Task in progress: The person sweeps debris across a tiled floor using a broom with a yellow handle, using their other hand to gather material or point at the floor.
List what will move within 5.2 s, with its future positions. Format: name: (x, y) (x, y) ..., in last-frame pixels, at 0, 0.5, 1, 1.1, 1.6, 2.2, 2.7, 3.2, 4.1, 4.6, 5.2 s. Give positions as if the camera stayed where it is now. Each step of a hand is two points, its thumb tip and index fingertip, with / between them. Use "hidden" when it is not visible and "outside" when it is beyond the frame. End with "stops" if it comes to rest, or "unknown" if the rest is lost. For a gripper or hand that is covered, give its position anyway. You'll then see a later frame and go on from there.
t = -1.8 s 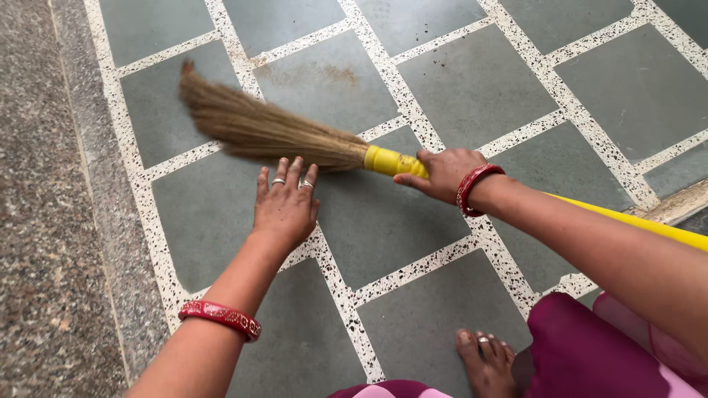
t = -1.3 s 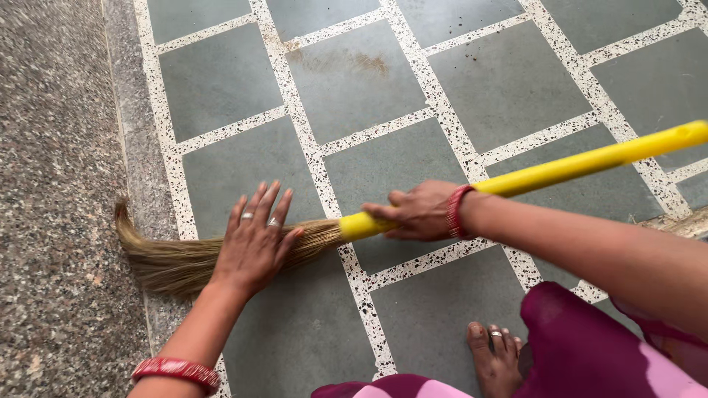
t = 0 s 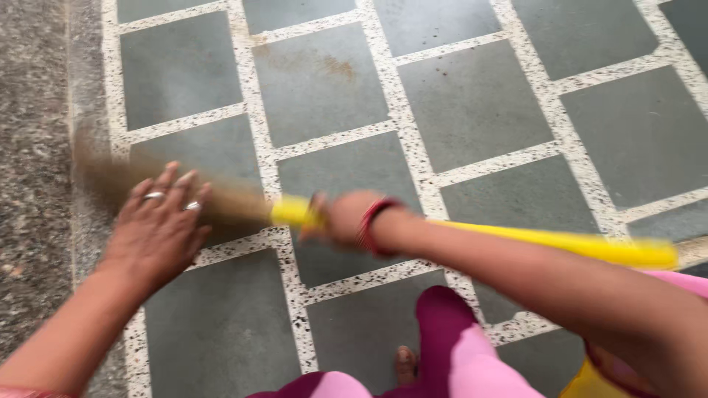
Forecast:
grass broom with yellow handle: (291, 212) (306, 219) (355, 146) (373, 113) (266, 194) (336, 134) (370, 117) (408, 184) (353, 168) (394, 120) (292, 162)
left hand: (207, 227)/(207, 181) (239, 241)/(242, 196) (285, 178)/(282, 129) (289, 165)/(277, 117) (225, 155)/(201, 118) (281, 157)/(263, 119) (268, 156)/(247, 112) (298, 182)/(292, 141) (267, 166)/(257, 124) (291, 144)/(278, 121) (205, 139)/(174, 103)
right hand: (305, 236)/(328, 210) (316, 234)/(335, 210) (360, 162)/(384, 144) (375, 131)/(399, 114) (279, 204)/(301, 184) (340, 151)/(365, 135) (371, 137)/(399, 129) (416, 201)/(437, 183) (359, 181)/(385, 171) (393, 135)/(426, 132) (297, 181)/(328, 160)

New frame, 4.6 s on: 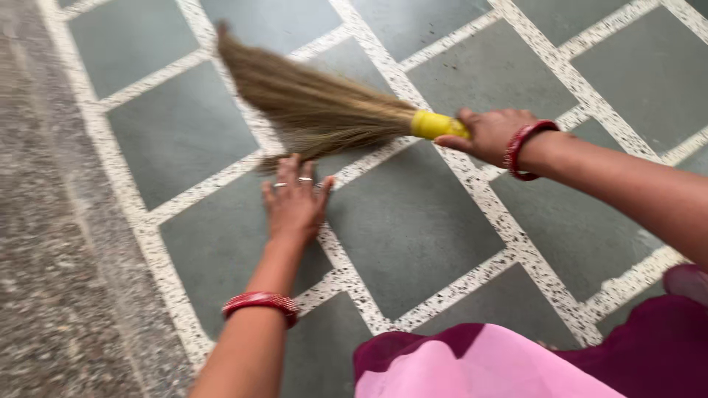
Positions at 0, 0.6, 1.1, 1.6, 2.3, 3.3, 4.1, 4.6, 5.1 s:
grass broom with yellow handle: (431, 126) (348, 198) (330, 173) (377, 99) (315, 184) (330, 142) (341, 93) (319, 154) (351, 125)
left hand: (331, 179)/(306, 159) (253, 201)/(209, 173) (239, 214)/(202, 189) (267, 177)/(239, 131) (258, 225)/(230, 196) (272, 203)/(243, 161) (298, 133)/(267, 88) (292, 187)/(280, 150) (293, 165)/(276, 122)
right hand: (439, 142)/(464, 129) (364, 217)/(380, 185) (344, 186)/(362, 157) (383, 117)/(415, 104) (330, 195)/(342, 171) (360, 158)/(356, 138) (352, 104)/(371, 87) (336, 159)/(344, 139) (366, 132)/(380, 116)

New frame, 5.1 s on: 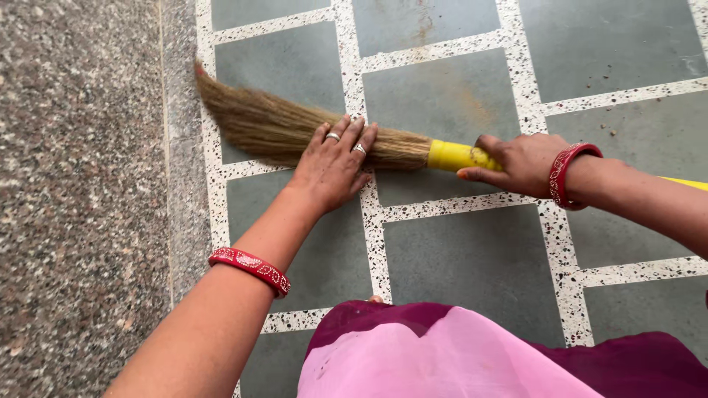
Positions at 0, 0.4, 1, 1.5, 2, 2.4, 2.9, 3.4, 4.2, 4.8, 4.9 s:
grass broom with yellow handle: (449, 156) (491, 101) (356, 174) (425, 96) (536, 82) (491, 200) (601, 129) (632, 261) (573, 180) (581, 125) (603, 107)
left hand: (370, 174)/(372, 123) (360, 169)/(365, 121) (345, 134)/(323, 93) (391, 129)/(374, 86) (417, 124)/(406, 69) (447, 165)/(451, 130) (466, 142)/(478, 105) (520, 123)/(521, 68) (500, 149)/(506, 93) (506, 141)/(500, 94) (512, 130)/(497, 93)
right hand: (464, 175)/(486, 156) (500, 125)/(536, 115) (368, 191)/(395, 170) (429, 115)/(462, 103) (538, 108)/(571, 115) (504, 222)/(526, 206) (603, 152)/(637, 148) (656, 290)/(685, 279) (585, 215)/(610, 210) (582, 144)/(613, 148) (597, 120)/(628, 131)

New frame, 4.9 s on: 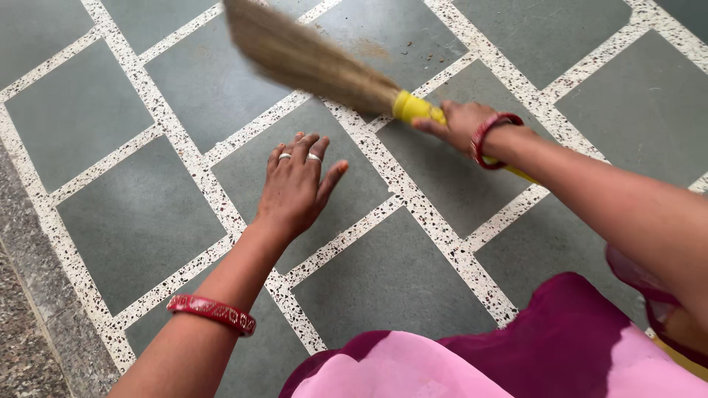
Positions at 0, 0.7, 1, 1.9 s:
grass broom with yellow handle: (413, 108) outside (354, 16) (330, 217)
left hand: (343, 167)/(322, 140) outside (371, 40)/outside (344, 222)/(314, 207)
right hand: (411, 121)/(443, 115) (324, 11)/(304, 27) outside (505, 92)/(506, 98)

